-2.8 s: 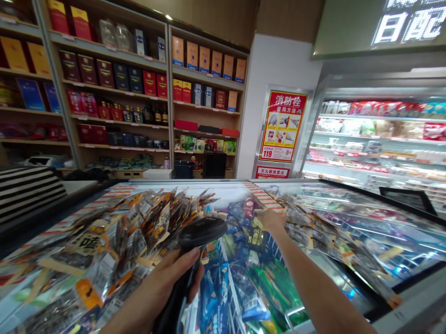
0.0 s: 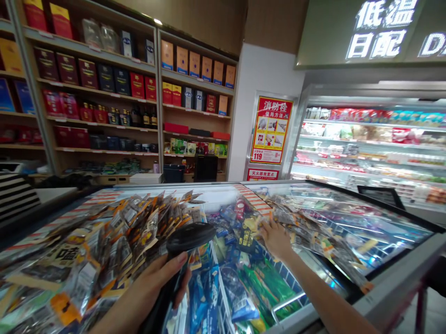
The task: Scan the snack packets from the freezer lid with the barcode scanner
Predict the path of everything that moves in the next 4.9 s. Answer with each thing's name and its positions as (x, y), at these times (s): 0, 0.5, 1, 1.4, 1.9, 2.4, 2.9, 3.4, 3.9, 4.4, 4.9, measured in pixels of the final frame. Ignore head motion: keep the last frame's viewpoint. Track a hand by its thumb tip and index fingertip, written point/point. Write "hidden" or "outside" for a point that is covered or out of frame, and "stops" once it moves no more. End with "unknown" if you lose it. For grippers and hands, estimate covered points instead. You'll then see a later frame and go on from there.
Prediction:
clear snack packet: hidden hidden (259, 222) (243, 212) (238, 219) (232, 222) (227, 219) hidden hidden hidden hidden
pile of snack packets: (103, 245) (103, 245) (103, 245) (103, 245) (103, 245) (103, 245) (103, 245) (103, 245) (103, 245) (103, 245) (75, 261)
left hand: (189, 253)/(189, 282) (187, 253)/(188, 282) (188, 254)/(189, 284) (188, 252)/(187, 277) (188, 254)/(185, 288) (188, 255)/(191, 275) (178, 253)/(181, 276) (182, 251)/(184, 276) (188, 253)/(188, 280) (182, 252)/(183, 280) (181, 251)/(185, 265)
right hand: (263, 231)/(263, 223) (247, 221)/(247, 214) (262, 222)/(259, 225) (244, 214)/(246, 214) (238, 220)/(237, 217) (231, 224)/(229, 221) (226, 220)/(235, 207) (216, 211)/(217, 207) (252, 225)/(255, 222) unknown

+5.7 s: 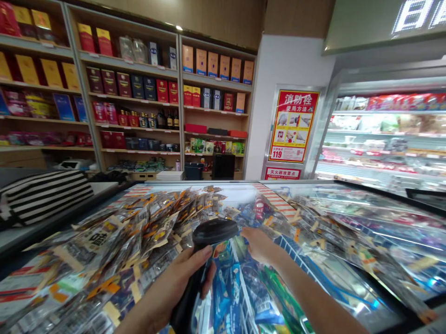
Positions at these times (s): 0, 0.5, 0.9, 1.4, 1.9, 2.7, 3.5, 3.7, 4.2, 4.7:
black barcode scanner: (209, 242) (209, 244) (209, 243) (202, 239) (202, 236) (209, 244) (212, 246) (215, 248) (209, 242) (206, 239)
clear snack packet: hidden (256, 233) (253, 218) (251, 220) (220, 212) hidden hidden hidden hidden hidden
orange-edged snack packet: hidden hidden hidden hidden hidden (270, 230) (262, 222) (262, 222) (258, 222) (212, 247)
left hand: (211, 248)/(213, 270) (211, 248)/(214, 268) (211, 249)/(214, 271) (207, 242)/(209, 265) (207, 241)/(208, 262) (213, 248)/(213, 270) (214, 251)/(215, 280) (216, 255)/(221, 270) (212, 248)/(215, 274) (210, 248)/(211, 272)
right hand: (254, 244)/(244, 241) (258, 237)/(263, 233) (256, 222)/(255, 217) (251, 223)/(253, 212) (230, 218)/(228, 211) (270, 226)/(265, 217) (263, 225)/(263, 216) (261, 226)/(262, 216) (257, 224)/(260, 212) (208, 219)/(215, 208)

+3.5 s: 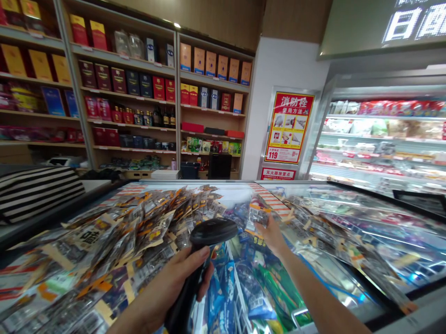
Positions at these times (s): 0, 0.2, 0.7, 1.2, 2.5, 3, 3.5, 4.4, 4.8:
black barcode scanner: (207, 242) (209, 244) (203, 239) (200, 236) (206, 245) (212, 248) (205, 242) stops
orange-edged snack packet: (256, 220) (256, 220) (252, 220) (207, 245) hidden hidden hidden hidden hidden
left hand: (208, 247)/(209, 275) (210, 251)/(215, 266) (207, 244)/(209, 269) (205, 244)/(206, 267) (212, 248)/(209, 266) (211, 256)/(214, 267) (208, 246)/(210, 259) (206, 243)/(211, 262) (209, 244)/(213, 270)
right hand: (257, 223)/(258, 214) (256, 224)/(257, 214) (251, 222)/(255, 210) (204, 217)/(210, 206) (252, 225)/(254, 224) unknown

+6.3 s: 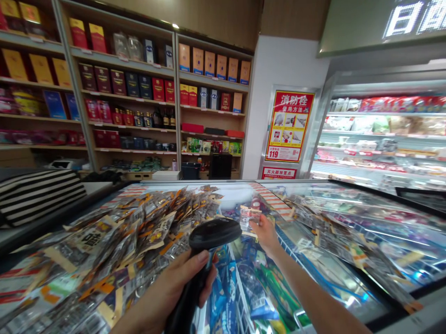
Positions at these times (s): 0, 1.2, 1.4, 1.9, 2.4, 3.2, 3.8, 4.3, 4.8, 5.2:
black barcode scanner: (208, 244) (203, 239) (207, 240) (213, 245) (211, 245) (210, 243) (206, 242) (199, 237) (205, 239) (209, 243)
clear snack packet: hidden hidden hidden (279, 224) (265, 223) (255, 229) (249, 214) (237, 216) hidden hidden
left hand: (209, 251)/(213, 272) (207, 247)/(211, 272) (210, 248)/(213, 270) (215, 253)/(217, 272) (214, 251)/(214, 276) (211, 251)/(211, 281) (207, 249)/(208, 277) (202, 244)/(211, 258) (207, 246)/(213, 273) (213, 251)/(217, 265)
right hand: (251, 222)/(250, 217) (212, 223)/(218, 210) (265, 212)/(269, 204) (273, 226)/(270, 223) (271, 224)/(271, 222) (249, 225)/(259, 222) (253, 221)/(251, 216) (238, 221)/(239, 209) (242, 218)/(239, 211) (300, 242)/(302, 233)

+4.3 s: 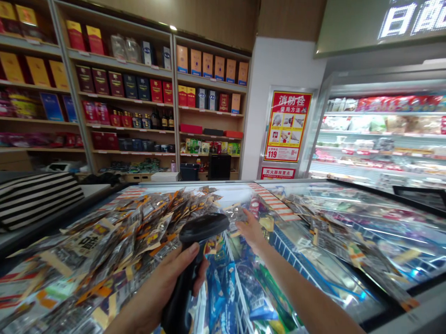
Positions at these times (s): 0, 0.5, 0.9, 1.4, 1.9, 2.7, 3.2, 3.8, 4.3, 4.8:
black barcode scanner: (197, 238) (203, 241) (207, 245) (206, 244) (206, 244) (207, 245) (207, 246) (200, 239) (202, 243) (209, 238)
clear snack packet: hidden hidden (297, 234) (256, 243) (247, 243) (250, 221) (254, 219) hidden hidden hidden
left hand: (200, 245)/(209, 259) (205, 248)/(211, 274) (210, 253)/(215, 266) (208, 250)/(211, 268) (208, 251)/(210, 275) (208, 251)/(210, 277) (208, 255)/(211, 277) (202, 246)/(205, 264) (208, 248)/(209, 270) (214, 243)/(215, 266)
right hand: (237, 221)/(237, 210) (240, 219)/(238, 212) (299, 241)/(300, 233) (266, 231)/(276, 243) (253, 234)/(250, 232) (250, 225)/(250, 221) (253, 223)/(255, 217) unknown

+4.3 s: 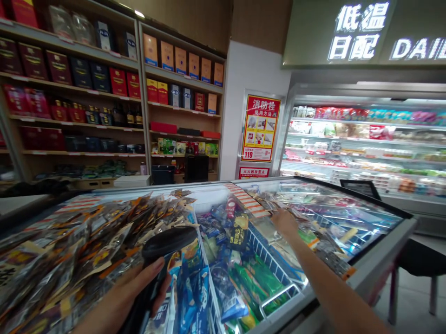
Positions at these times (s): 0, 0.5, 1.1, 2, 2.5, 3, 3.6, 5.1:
black barcode scanner: (162, 255) (171, 249) (181, 262) (118, 281) (146, 278) (189, 266) (186, 272) (193, 274)
orange-edged snack packet: hidden (278, 220) (240, 222) (210, 232) hidden hidden hidden hidden
clear snack packet: hidden hidden hidden hidden hidden (304, 230) (260, 231) (236, 228)
left hand: (168, 260)/(170, 285) (176, 254)/(177, 278) (188, 262)/(192, 280) (128, 287)/(131, 305) (157, 285)/(154, 305) (195, 273)/(196, 298) (190, 275)/(194, 297) (195, 276)/(203, 293)
right hand: (275, 215)/(275, 210) (285, 224)/(274, 216) (240, 221)/(240, 216) (212, 229)/(216, 215) (220, 211)/(225, 207) (304, 228)/(301, 228) (261, 231)/(267, 230) (238, 233)/(239, 230)

